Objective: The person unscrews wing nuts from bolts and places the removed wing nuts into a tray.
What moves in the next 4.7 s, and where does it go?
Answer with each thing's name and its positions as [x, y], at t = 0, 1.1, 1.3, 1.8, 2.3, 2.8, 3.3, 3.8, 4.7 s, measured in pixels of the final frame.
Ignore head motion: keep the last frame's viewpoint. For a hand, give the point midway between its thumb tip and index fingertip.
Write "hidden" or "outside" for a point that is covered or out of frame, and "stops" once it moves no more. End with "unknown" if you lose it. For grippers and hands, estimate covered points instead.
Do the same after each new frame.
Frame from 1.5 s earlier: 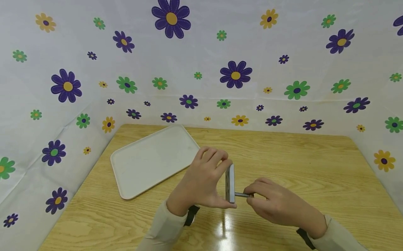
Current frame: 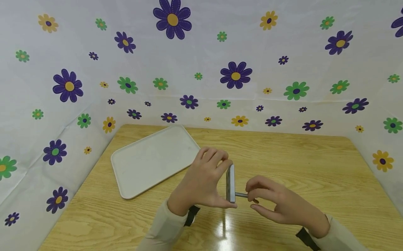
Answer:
square metal plate with bolt: [231, 184] [230, 183] [229, 183] [226, 186] [220, 188] [215, 188] [209, 187] stops
small metal wing nut: [253, 199] [254, 193] [254, 193] [250, 177] [222, 144] [198, 142] [194, 145] [190, 147] [192, 148]
left hand: [226, 183] [225, 182] [225, 182] [221, 184] [216, 185] [211, 186] [206, 185] stops
right hand: [241, 199] [241, 192] [241, 190] [236, 175] [212, 146] [191, 142] [187, 147] [186, 147] [189, 144]

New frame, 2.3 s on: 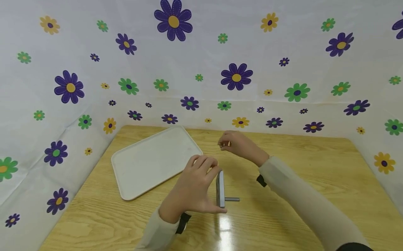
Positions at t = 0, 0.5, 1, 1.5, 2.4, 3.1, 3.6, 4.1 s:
square metal plate with bolt: [221, 190] [216, 190] [209, 189] [207, 188] [208, 187] [216, 187] [227, 187] [240, 189]
small metal wing nut: [222, 146] [199, 143] [195, 146] [191, 149] stops
left hand: [217, 187] [212, 187] [206, 187] [205, 185] [205, 185] [212, 184] [223, 184] [236, 187]
right hand: [212, 147] [191, 143] [188, 148] [186, 149] [189, 146] [225, 149] [244, 167] [234, 180]

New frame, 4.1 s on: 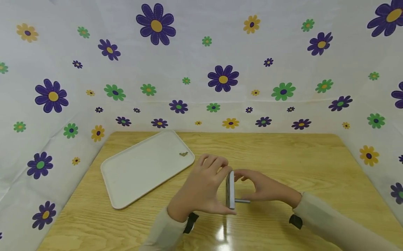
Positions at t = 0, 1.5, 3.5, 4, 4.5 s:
square metal plate with bolt: [230, 190] [237, 184] [240, 156] [237, 150] [237, 150]
left hand: [227, 189] [225, 176] [222, 159] [218, 153] [217, 153]
right hand: [226, 181] [223, 184] [237, 155] [234, 148] [234, 149]

